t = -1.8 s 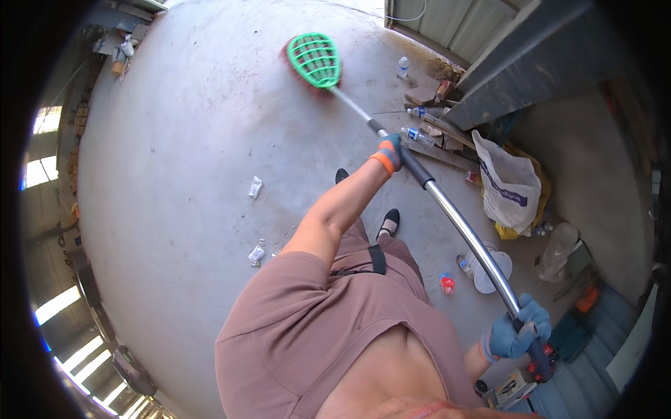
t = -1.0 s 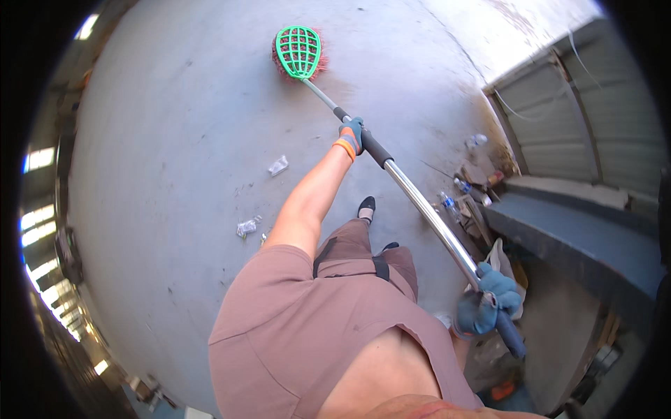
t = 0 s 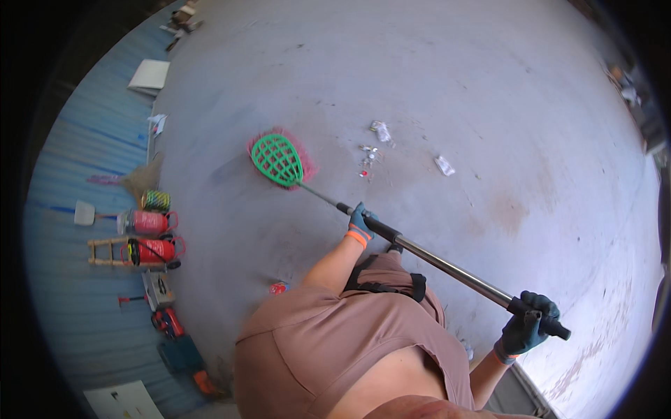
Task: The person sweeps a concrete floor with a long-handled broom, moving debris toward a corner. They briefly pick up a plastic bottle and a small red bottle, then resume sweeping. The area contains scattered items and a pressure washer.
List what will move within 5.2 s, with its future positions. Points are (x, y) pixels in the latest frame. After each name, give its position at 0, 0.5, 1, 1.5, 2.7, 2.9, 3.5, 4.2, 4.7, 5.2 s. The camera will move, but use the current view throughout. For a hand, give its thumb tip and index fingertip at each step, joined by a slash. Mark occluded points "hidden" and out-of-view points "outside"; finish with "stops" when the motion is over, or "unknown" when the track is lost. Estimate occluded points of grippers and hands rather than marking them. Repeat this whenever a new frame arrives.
long-handled broom with green head and red bristles: (382, 229) (359, 211) (387, 221) (420, 240) (469, 144) (466, 142) (426, 174) (347, 182) (335, 153) (353, 140)
crumpled silvery-white wrapper: (382, 131) (382, 131) (382, 131) (382, 131) (465, 94) (472, 106) stops
left hand: (366, 201)/(365, 212) (346, 216)/(347, 220) (361, 221)/(360, 226) (387, 238)/(390, 243) (472, 164)/(470, 166) (474, 158)/(470, 160) (432, 186)/(430, 188) (363, 188)/(364, 192) (275, 52)/(257, 60) (227, 12)/(242, 4)
right hand: (535, 312)/(545, 303) (468, 154)/(505, 129) (485, 191)/(489, 175) (510, 232)/(498, 230) (518, 227)/(519, 221) (515, 242)/(516, 235) (525, 258)/(524, 249) (442, 169)/(446, 161) (425, 148)/(431, 137) (422, 139)/(429, 136)

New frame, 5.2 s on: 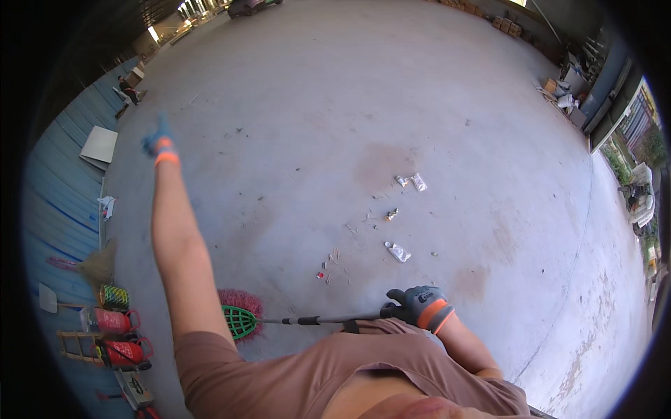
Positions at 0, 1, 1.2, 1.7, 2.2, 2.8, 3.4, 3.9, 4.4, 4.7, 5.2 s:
long-handled broom with green head and red bristles: (308, 321) (290, 320) (285, 315) (279, 317) (275, 310) (289, 276) (344, 224) (342, 223) (300, 202) (278, 177) (283, 158)
left hand: (143, 121)/(160, 107) (139, 104)/(169, 98) (117, 129)/(124, 129) (124, 280)/(121, 284) (260, 315)/(272, 314) (315, 279)/(314, 283) (364, 239)/(360, 240) (358, 242)/(356, 242) (309, 211)/(310, 216) (287, 185)/(290, 188) (291, 169)/(293, 170)
right hand: (388, 310)/(394, 295) (387, 308)/(401, 288) (384, 311)/(396, 288) (381, 303)/(387, 288) (341, 301)/(338, 296) (380, 285)/(373, 277) (364, 314)/(372, 306) (365, 331)/(374, 326) (395, 292)/(401, 292) (386, 220)/(399, 220) (381, 166)/(390, 166)

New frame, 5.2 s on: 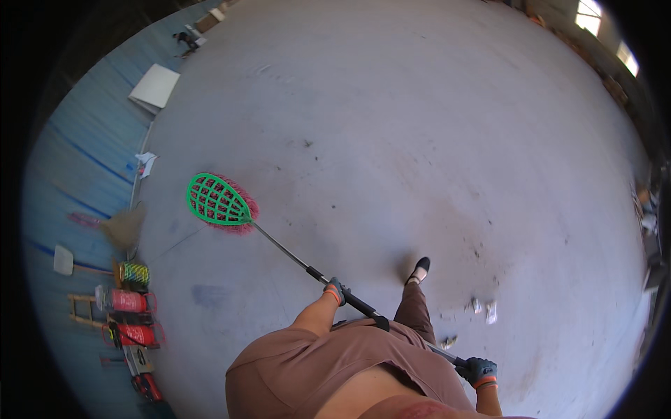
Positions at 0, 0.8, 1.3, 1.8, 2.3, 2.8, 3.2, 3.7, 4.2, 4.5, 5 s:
long-handled broom with green head and red bristles: (324, 281) (408, 188) (451, 116) (459, 97) (448, 72) (438, 72) (429, 73) (421, 81) (422, 75) (422, 69) (413, 57)
left hand: (334, 279)/(337, 282) (384, 207)/(378, 211) (423, 131)/(423, 131) (432, 112)/(433, 111) (424, 88)/(425, 87) (420, 84)/(420, 83) (406, 90)/(407, 89) (406, 92)/(408, 91) (405, 93)/(405, 91) (405, 87)/(406, 85) (384, 80)/(390, 80)
right hand: (458, 371)/(469, 369) (512, 168)/(516, 167) (538, 119)/(541, 120) (528, 89)/(532, 92) (512, 71)/(517, 72) (499, 74)/(503, 75) (487, 70)/(492, 71) (486, 81)/(492, 81) (478, 62)/(482, 60) (476, 53)/(480, 50) (457, 43)/(459, 40)

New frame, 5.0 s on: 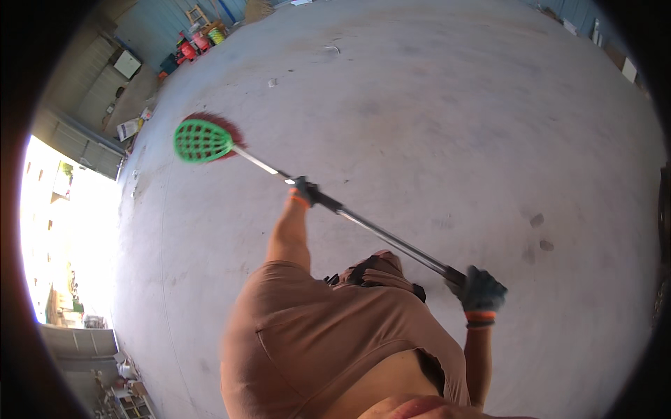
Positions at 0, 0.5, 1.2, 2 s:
long-handled broom with green head and red bristles: (325, 200) (297, 249) (316, 251) (352, 185)
left hand: (304, 175)/(304, 184) (282, 244)/(280, 239) (300, 217)/(301, 220) (338, 155)/(337, 158)
right hand: (452, 279)/(473, 280) (435, 270)/(450, 265) (456, 327)/(469, 331) (454, 313)/(465, 317)

